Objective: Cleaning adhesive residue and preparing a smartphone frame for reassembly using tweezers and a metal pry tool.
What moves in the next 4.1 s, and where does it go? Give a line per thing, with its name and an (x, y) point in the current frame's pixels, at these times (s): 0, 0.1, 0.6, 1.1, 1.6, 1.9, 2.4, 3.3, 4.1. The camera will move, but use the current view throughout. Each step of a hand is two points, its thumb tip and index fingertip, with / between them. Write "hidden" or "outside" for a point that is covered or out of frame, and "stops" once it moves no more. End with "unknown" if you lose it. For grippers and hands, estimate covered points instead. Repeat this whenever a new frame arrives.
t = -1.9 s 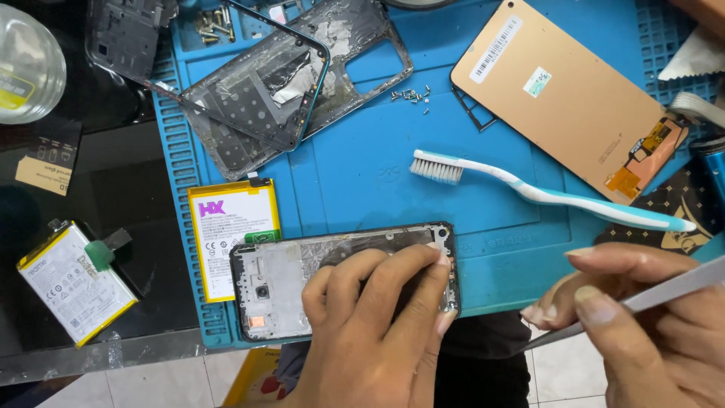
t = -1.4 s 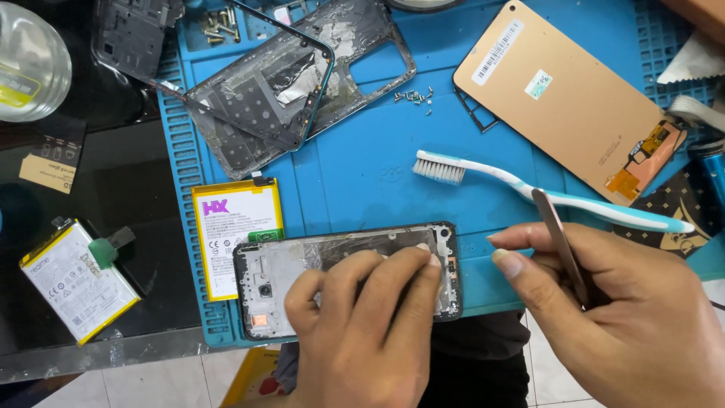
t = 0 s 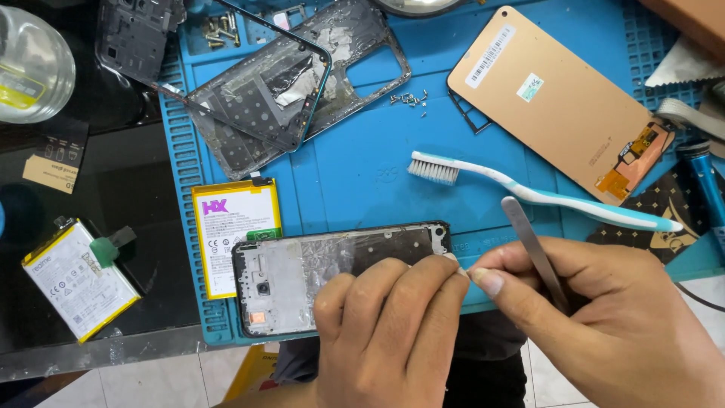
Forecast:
metal tweezers: (547, 275) (543, 272) (520, 255) (516, 261) (490, 270) (490, 269) (511, 264) (537, 271) (538, 276)
left hand: (462, 276)/(465, 280) (458, 280)/(464, 277) (457, 295)/(457, 290) (454, 301)/(456, 292) (452, 291)/(453, 292) (452, 293)/(452, 295) (445, 300)/(452, 289) (451, 270)/(452, 274) (439, 278)/(445, 280)
right hand: (486, 276)/(478, 290) (485, 277)/(478, 292) (475, 263)/(475, 272) (475, 268)/(476, 272) (490, 283)/(466, 253) (493, 282)/(471, 252) (479, 268)/(478, 263) (485, 268)/(474, 279) (480, 271)/(475, 269)

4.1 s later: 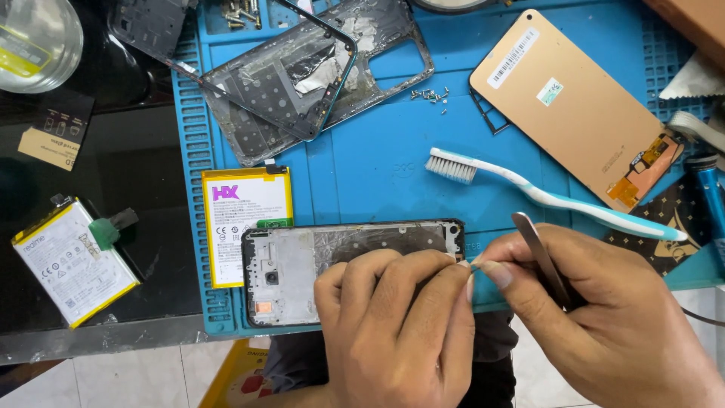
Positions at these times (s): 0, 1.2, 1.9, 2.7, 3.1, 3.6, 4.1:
metal tweezers: (552, 275) (560, 269) (566, 281) (579, 305) (577, 301) (569, 265) (530, 236)
tiny thin dark strip: (471, 266) (486, 289) (483, 291) hidden hidden (488, 280) (473, 263)
left hand: (465, 271)/(468, 274) (489, 298)/(480, 279) (467, 281)/(475, 297) (475, 281)/(478, 303) (484, 284)/(486, 300) (466, 305)/(464, 295) (479, 296)/(474, 289)
right hand: (494, 269)/(487, 267) (504, 270)/(496, 296) (496, 291)/(476, 303) (497, 302)/(493, 298) (501, 297)/(504, 293) (504, 273)/(503, 290) (491, 254)/(500, 279)

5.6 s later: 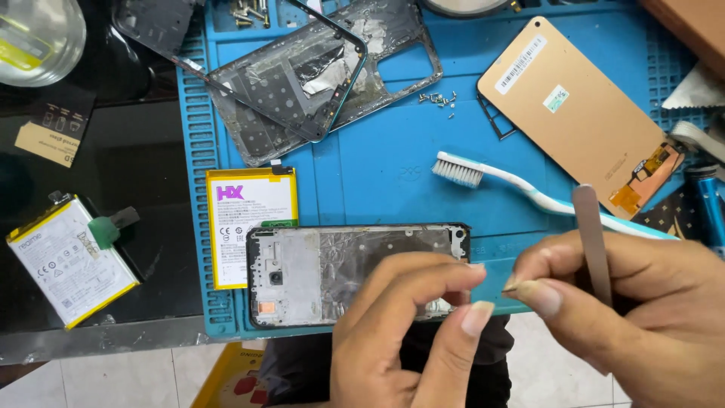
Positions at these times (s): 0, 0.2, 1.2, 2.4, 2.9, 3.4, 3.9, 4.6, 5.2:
metal tweezers: (597, 263) (594, 273) (592, 288) (522, 247) (512, 243) (518, 244) (540, 251) (517, 230) (505, 233)
tiny thin dark strip: (509, 290) (507, 291) (500, 291) (474, 273) (472, 270) (481, 286) (491, 302) (477, 275) (470, 270)
left hand: (478, 297)/(484, 273) (492, 297)/(497, 286) (474, 301)/(473, 269) (493, 338)/(471, 291) (493, 333)/(470, 293) stops
right hand: (522, 282)/(514, 297) (518, 285)/(510, 294) (515, 289)/(510, 296) (488, 260)/(500, 289) (480, 262)/(496, 281) (485, 266)/(498, 293) (491, 290)/(523, 315) (485, 259)/(531, 288) (488, 252)/(516, 288)

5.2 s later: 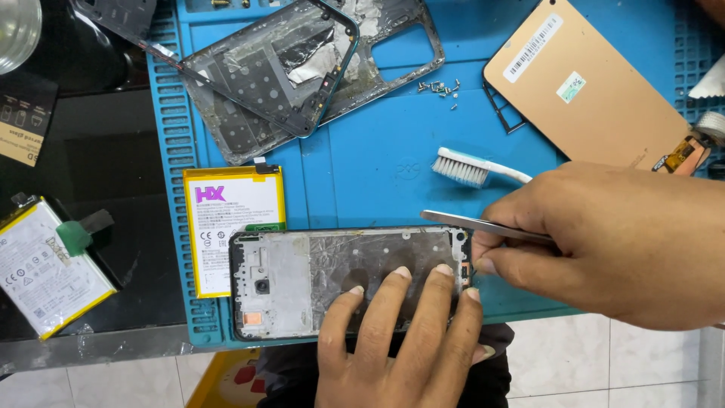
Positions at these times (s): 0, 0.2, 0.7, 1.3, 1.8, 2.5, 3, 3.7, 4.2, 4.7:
metal tweezers: (512, 232) (513, 232) (513, 231) (512, 230) (520, 237) (526, 325) (569, 290) (545, 265) (531, 329) (524, 330)
left hand: (496, 345)/(474, 301) (496, 342)/(475, 300) (497, 349)/(474, 300) (500, 353)/(471, 284) (514, 351)/(467, 279) (505, 349)/(464, 276) (508, 340)/(469, 281) (500, 346)/(467, 284) (472, 327)/(468, 288) (472, 321)/(471, 290)
right hand: (493, 253)/(523, 292) (492, 253)/(525, 292) (496, 252)/(525, 289) (490, 251)/(525, 285) (481, 258)/(520, 297) (532, 329)/(477, 264) (516, 289)/(504, 242) (498, 263)/(492, 247) (527, 297)/(480, 256) (526, 305)/(479, 258)

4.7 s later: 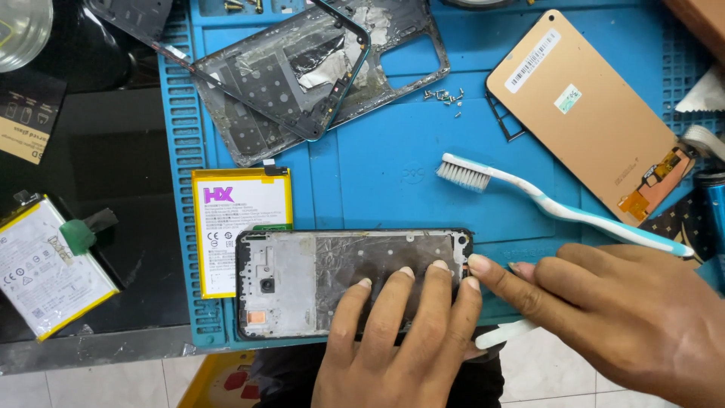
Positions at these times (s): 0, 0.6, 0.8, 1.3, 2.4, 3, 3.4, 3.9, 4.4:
metal tweezers: (523, 326) (535, 318) (535, 320) (520, 334) (540, 332) (538, 341) (535, 339) (564, 321) (555, 341)
left hand: (476, 317)/(475, 287) (476, 301)/(474, 287) (477, 300)/(475, 287) (473, 304)/(474, 279) (464, 307)/(474, 289) (465, 301)/(472, 287) (465, 298)/(473, 285) (466, 322)/(477, 285) (464, 310)/(474, 285)
right hand: (525, 303)/(481, 257) (532, 290)/(489, 254) (531, 293)/(483, 254) (529, 321)/(477, 260) (550, 315)/(483, 264) (544, 327)/(486, 265) (554, 331)/(486, 265) (559, 318)/(477, 259) (562, 331)/(488, 262)

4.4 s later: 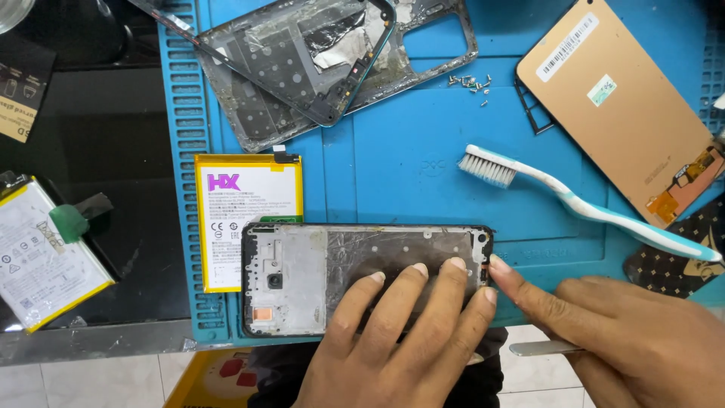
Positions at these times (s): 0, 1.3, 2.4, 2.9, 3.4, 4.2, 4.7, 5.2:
metal tweezers: (564, 346) (564, 345) (585, 337) (593, 325) (591, 319) stops
left hand: (479, 317)/(491, 291) (500, 352)/(495, 309) (502, 338)/(505, 310) (503, 361)/(499, 304) (499, 344)/(497, 302) (502, 355)/(497, 302) (495, 335)/(496, 301) (501, 348)/(496, 301)
right hand: (571, 334)/(497, 262) (558, 337)/(494, 258) (574, 323)/(505, 252) (575, 296)/(502, 247) (554, 297)/(497, 253) (556, 293)/(492, 253) (557, 290)/(493, 254) (556, 296)/(493, 255)

